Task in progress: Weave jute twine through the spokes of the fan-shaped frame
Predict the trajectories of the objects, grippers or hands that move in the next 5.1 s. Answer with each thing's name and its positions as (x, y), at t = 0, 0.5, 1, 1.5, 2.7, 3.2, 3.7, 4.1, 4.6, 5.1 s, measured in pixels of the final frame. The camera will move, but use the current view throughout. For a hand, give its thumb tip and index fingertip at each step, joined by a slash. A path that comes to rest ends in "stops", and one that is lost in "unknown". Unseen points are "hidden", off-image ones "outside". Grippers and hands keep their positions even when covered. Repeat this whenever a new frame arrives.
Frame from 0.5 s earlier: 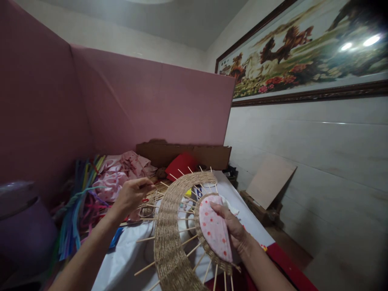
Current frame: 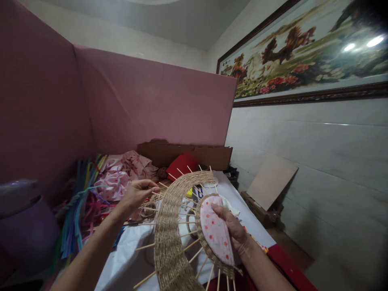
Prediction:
fan-shaped woven frame with pink dotted center: (190, 233) (190, 234) (188, 236) (187, 238) (187, 240) (186, 240) (186, 242) (184, 245) (180, 248) (179, 251)
jute twine: (155, 196) (155, 197) (153, 197) (156, 204) (150, 202) (154, 202) (154, 202) (150, 201) (149, 202) (147, 200)
left hand: (160, 189)/(158, 192) (164, 191)/(163, 194) (157, 188)/(156, 191) (161, 192)/(157, 194) (158, 193)/(152, 197) (162, 196)/(159, 198) (164, 192)/(163, 196) (157, 190)/(153, 194) stops
right hand: (212, 207)/(204, 212) (211, 208)/(204, 213) (209, 211)/(201, 219) (207, 215)/(200, 221) (210, 219)/(202, 228) (211, 218)/(202, 228) (210, 220)/(201, 229) (208, 226)/(200, 234) (205, 231)/(198, 239) (205, 235)/(195, 239)

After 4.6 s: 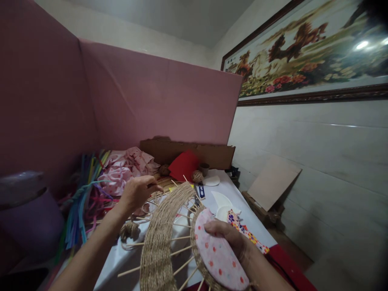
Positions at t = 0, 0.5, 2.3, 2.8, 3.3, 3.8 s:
fan-shaped woven frame with pink dotted center: (182, 244) (180, 246) (190, 232) (196, 212) (209, 208) (216, 203)
jute twine: (152, 197) (150, 196) hidden hidden hidden (167, 207)
right hand: (207, 229)/(199, 236) (207, 232)/(197, 236) (211, 213)/(199, 220) (225, 197)/(212, 198) (237, 195)/(225, 195) (243, 195)/(232, 193)

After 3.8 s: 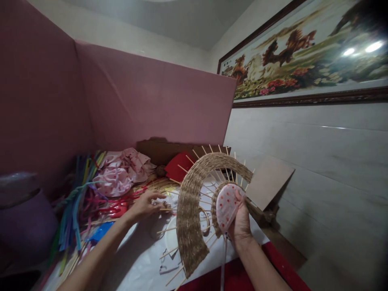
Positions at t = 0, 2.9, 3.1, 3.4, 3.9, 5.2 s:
fan-shaped woven frame with pink dotted center: (210, 202) (253, 185) (242, 186) (221, 192) (217, 185) (156, 178)
jute twine: (162, 207) hidden (120, 172) (154, 191) (158, 228) (200, 226)
right hand: (235, 194)/(225, 193) (272, 197)/(265, 191) (265, 195)/(255, 189) (248, 193)/(237, 188) (251, 197)/(238, 186) (209, 204)/(208, 211)

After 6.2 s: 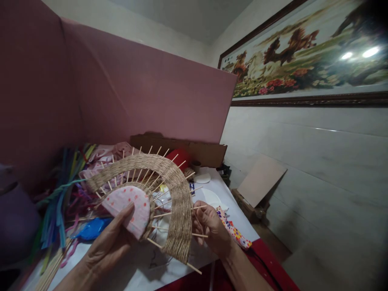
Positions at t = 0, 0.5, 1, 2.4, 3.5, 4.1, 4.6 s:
fan-shaped woven frame with pink dotted center: (145, 196) (165, 196) (150, 181) (147, 145) (146, 144) (152, 152) (153, 152)
jute twine: (195, 218) (194, 223) (193, 229) (192, 204) (190, 211) stops
left hand: (134, 207)/(138, 198) (153, 205)/(156, 198) (144, 192)/(145, 185) (154, 162)/(154, 157) (153, 160)/(154, 156) (154, 163)/(153, 158) (153, 163)/(152, 158)
right hand: (197, 210)/(195, 215) (208, 210)/(200, 197) (198, 210)/(201, 211) (201, 200)/(197, 201) (196, 217)/(193, 216) (197, 216)/(193, 216) (200, 213)/(196, 212)

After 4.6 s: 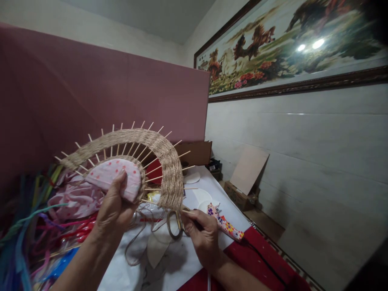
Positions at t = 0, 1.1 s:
fan-shaped woven frame with pink dotted center: (126, 164) (140, 175)
left hand: (129, 176)/(126, 171) (137, 180)/(137, 174)
right hand: (185, 219)/(180, 219) (190, 212)/(186, 212)

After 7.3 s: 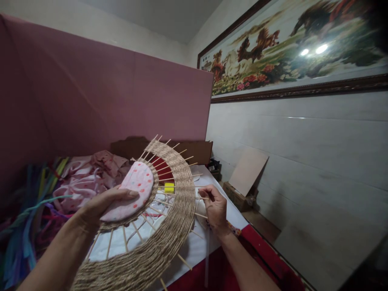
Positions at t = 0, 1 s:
right hand: (201, 190)/(201, 193) (207, 188)/(208, 191)

